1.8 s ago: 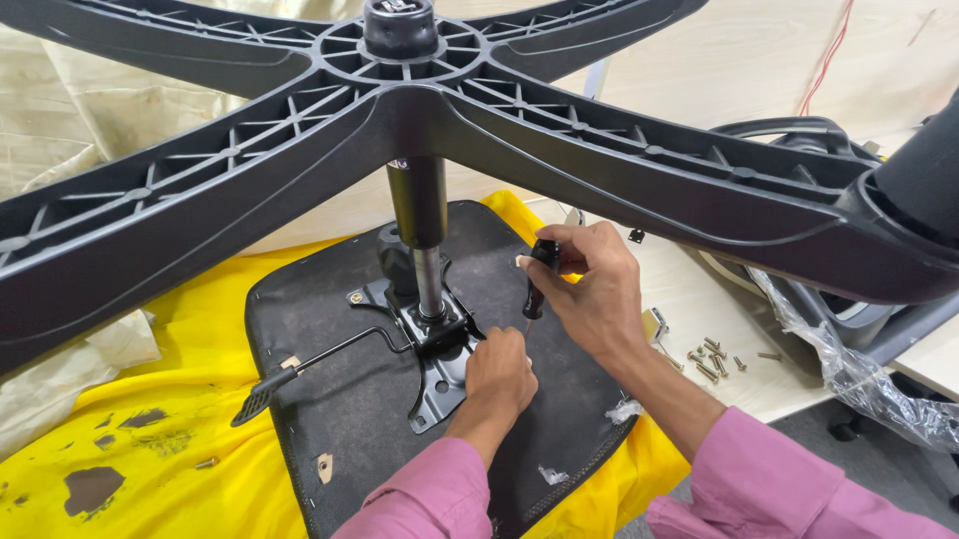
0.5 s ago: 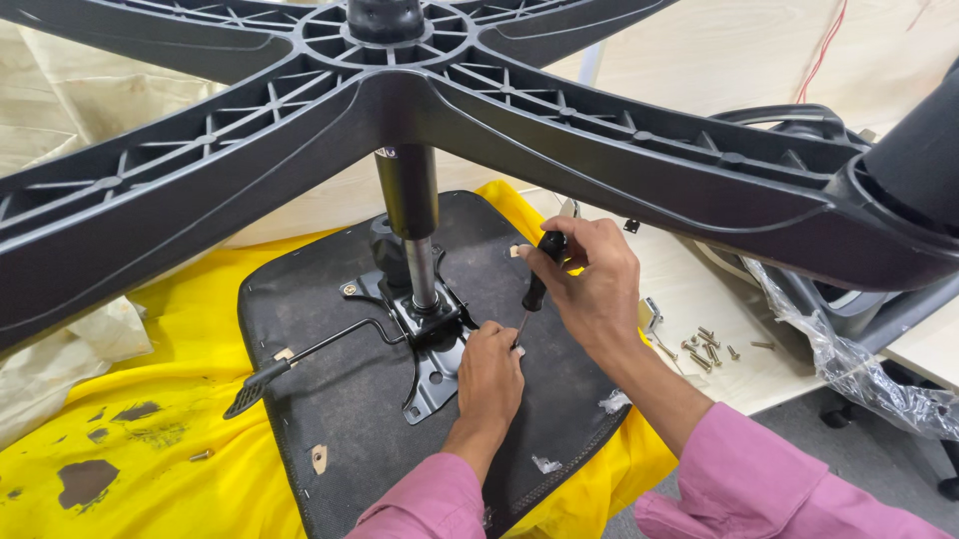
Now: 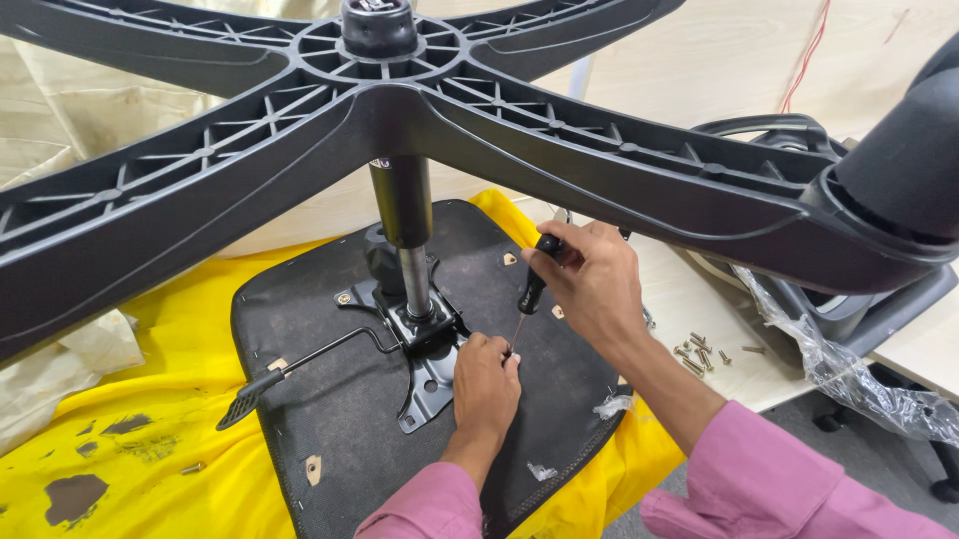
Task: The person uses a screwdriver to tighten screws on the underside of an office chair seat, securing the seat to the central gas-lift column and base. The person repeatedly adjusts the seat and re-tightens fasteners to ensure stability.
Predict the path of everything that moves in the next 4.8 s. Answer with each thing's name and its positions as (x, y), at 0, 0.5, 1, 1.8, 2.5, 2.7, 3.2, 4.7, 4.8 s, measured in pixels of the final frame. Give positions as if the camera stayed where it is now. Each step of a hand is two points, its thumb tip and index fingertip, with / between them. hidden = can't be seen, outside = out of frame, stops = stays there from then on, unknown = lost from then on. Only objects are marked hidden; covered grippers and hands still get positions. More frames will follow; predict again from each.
black-handled screwdriver: (532, 290) (547, 292) (564, 314) (597, 378) (576, 406) (576, 419) (573, 419) (590, 409) (596, 409)
right hand: (534, 262)/(546, 233) (554, 264)/(567, 227) (563, 297)/(607, 284) (605, 390)/(622, 404) (589, 423)/(610, 419) (587, 434)/(613, 425) (590, 438)/(612, 437) (611, 425)/(620, 426) (614, 419)/(627, 421)

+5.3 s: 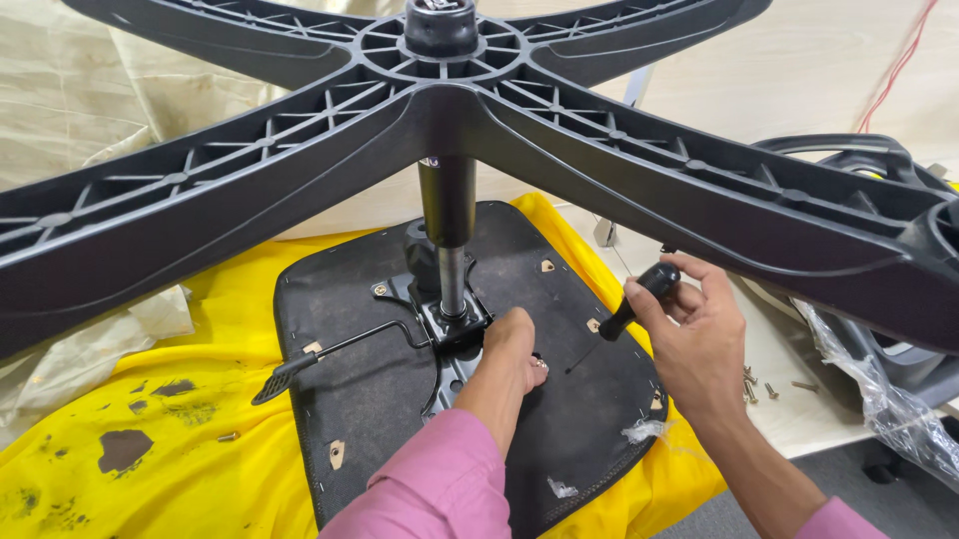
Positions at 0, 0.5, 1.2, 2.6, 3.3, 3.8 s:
black-handled screwdriver: (617, 320) (579, 301) (564, 286) (550, 286) (557, 286) (554, 302)
left hand: (520, 323)/(528, 330) (488, 320)/(522, 342) (493, 328)/(523, 345) (518, 336)/(524, 347) (515, 332)/(532, 352) (518, 338)/(532, 354)
right hand: (632, 291)/(663, 266) (589, 265)/(621, 236) (562, 248)/(577, 216) (552, 250)/(551, 224) (554, 253)/(565, 220) (556, 271)/(548, 245)

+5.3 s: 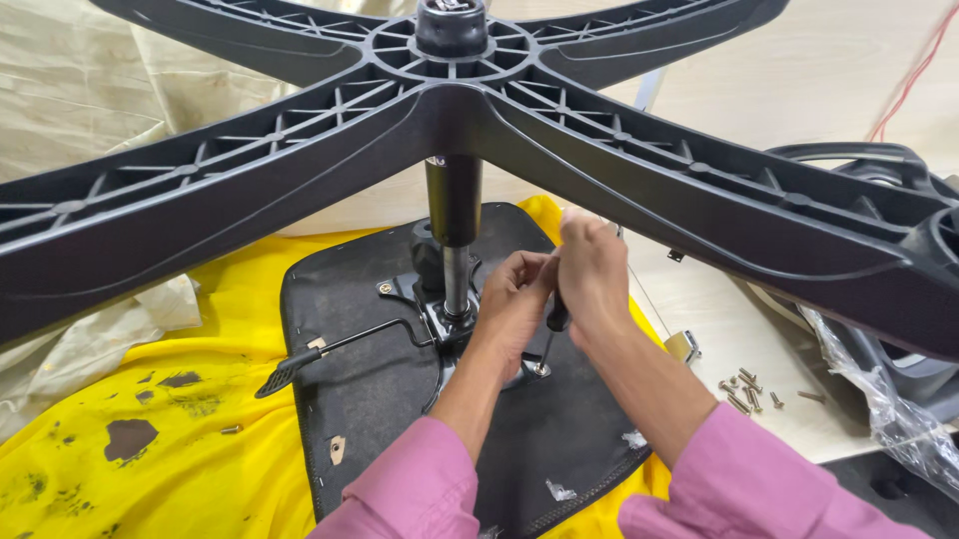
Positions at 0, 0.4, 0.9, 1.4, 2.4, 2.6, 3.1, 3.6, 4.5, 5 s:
black-handled screwdriver: (557, 313) (570, 278) (570, 295) (572, 270) (572, 282) (562, 277) (578, 281) (567, 290) (578, 296) (573, 269)
left hand: (559, 253)/(567, 269) (541, 227)/(573, 229) (568, 308)/(569, 270) (573, 261)/(569, 241) (576, 289)/(566, 254) (570, 293)/(558, 272) (560, 241)/(577, 246) (561, 299)/(560, 267) (577, 302)/(570, 259) (579, 276)/(567, 242)
right hand: (588, 222)/(570, 228) (614, 203)/(586, 200) (577, 238)/(562, 238) (623, 184)/(596, 194) (623, 181)/(604, 189) (606, 195)/(594, 191) (624, 203)/(601, 205) (575, 232)/(555, 236) (584, 235)/(562, 232) (611, 183)/(610, 184)

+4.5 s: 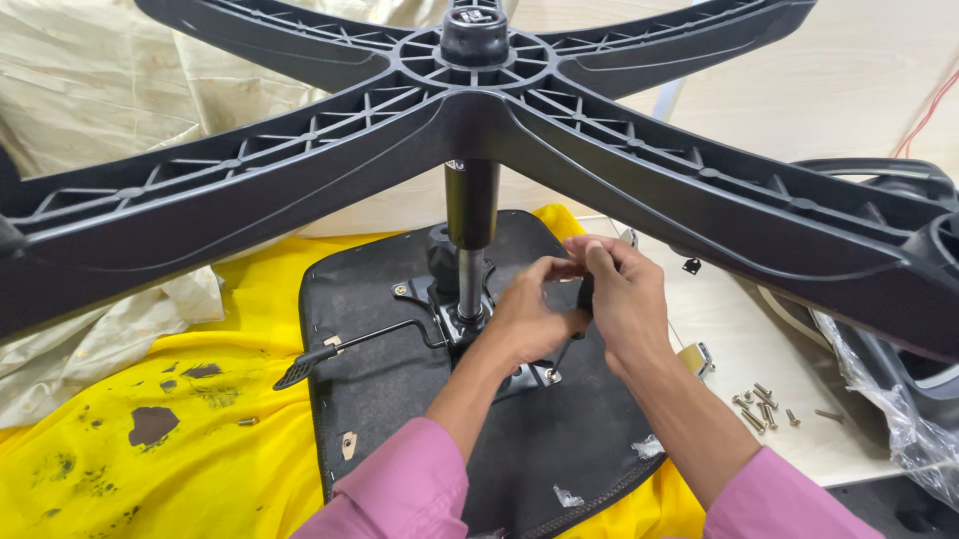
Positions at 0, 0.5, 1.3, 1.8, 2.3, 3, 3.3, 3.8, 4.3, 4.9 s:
black-handled screwdriver: (583, 304) (580, 278) (592, 284) (575, 453) (597, 445) (608, 422) (609, 413) (629, 327) (582, 316) (564, 308)
left hand: (582, 309)/(576, 268) (584, 284)/(573, 250) (567, 267)/(588, 260) (531, 357)/(538, 343) (550, 378)/(546, 368) (548, 378)/(539, 365) (552, 371)/(539, 365) (555, 375)/(546, 372) (553, 372)/(546, 369) (553, 371)/(543, 363)
right hand: (590, 244)/(568, 241) (618, 194)/(618, 194) (635, 199)/(599, 210) (552, 461)/(551, 462) (594, 448)/(601, 453) (598, 430)/(613, 435) (608, 426)/(619, 414) (635, 315)/(681, 273) (581, 305)/(612, 258) (560, 286)/(573, 250)

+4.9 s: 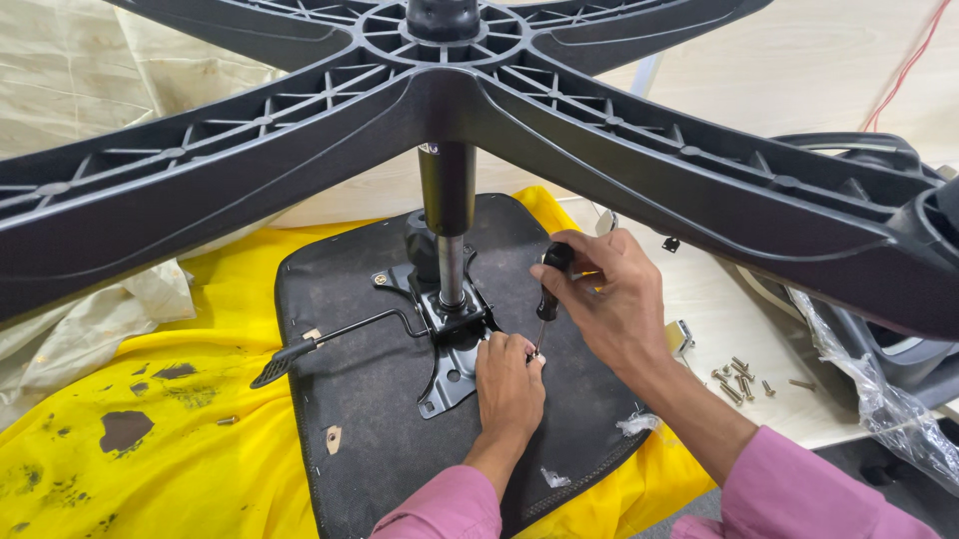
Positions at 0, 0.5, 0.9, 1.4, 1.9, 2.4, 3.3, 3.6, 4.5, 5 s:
black-handled screwdriver: (550, 296) (554, 300) (552, 303) (577, 289) (588, 307) (591, 314) (613, 326) (633, 367) (595, 425) (597, 432)
right hand: (545, 274)/(558, 238) (552, 279)/(561, 246) (557, 285)/(554, 250) (592, 267)/(601, 227) (604, 281)/(612, 243) (606, 291)/(617, 255) (649, 295)/(660, 274) (685, 346)/(699, 346) (602, 445)/(623, 426) (605, 455)/(627, 439)

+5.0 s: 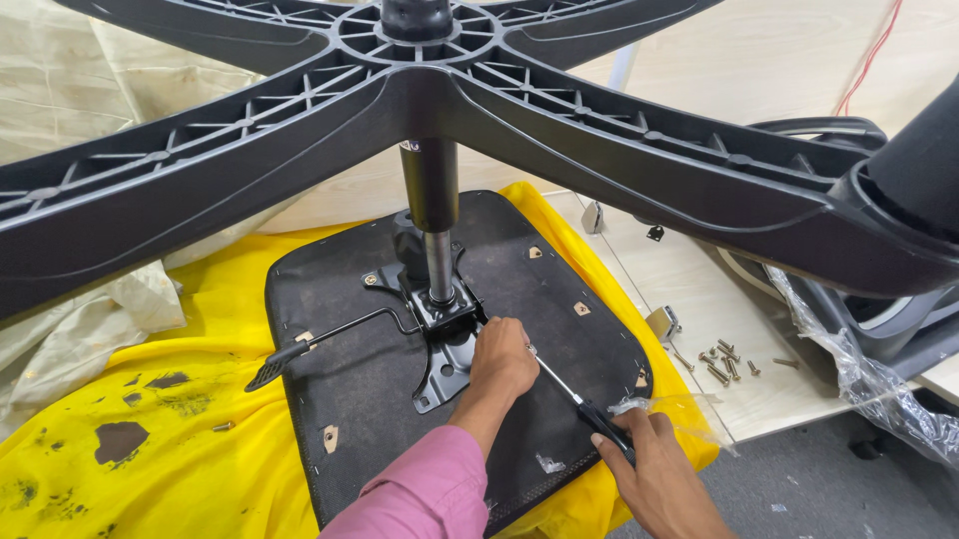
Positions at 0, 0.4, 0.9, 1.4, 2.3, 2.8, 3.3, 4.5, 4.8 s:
black-handled screwdriver: (592, 416) (580, 411) (588, 413) (668, 400) (633, 356) (626, 441) (613, 397) (370, 280) (368, 278)
black office chair with wheeled base: (439, 265) (439, 265) (439, 265) (447, 264) (469, 281) (477, 262) (461, 270) (440, 249) (440, 249)
left hand: (527, 356)/(524, 346) (521, 359)/(523, 347) (515, 342)/(510, 340) (406, 327)/(364, 319) (406, 327)/(396, 367) (415, 348)/(408, 370) (418, 371)/(418, 411) (396, 365)/(387, 333) (395, 340)/(406, 309)
right hand: (600, 438)/(621, 421) (575, 437)/(598, 410) (590, 426)/(608, 419) (628, 405)/(661, 433) (609, 384)/(635, 388) (585, 454)/(602, 475) (592, 409)/(640, 414) (355, 276)/(377, 236) (349, 273)/(369, 231)

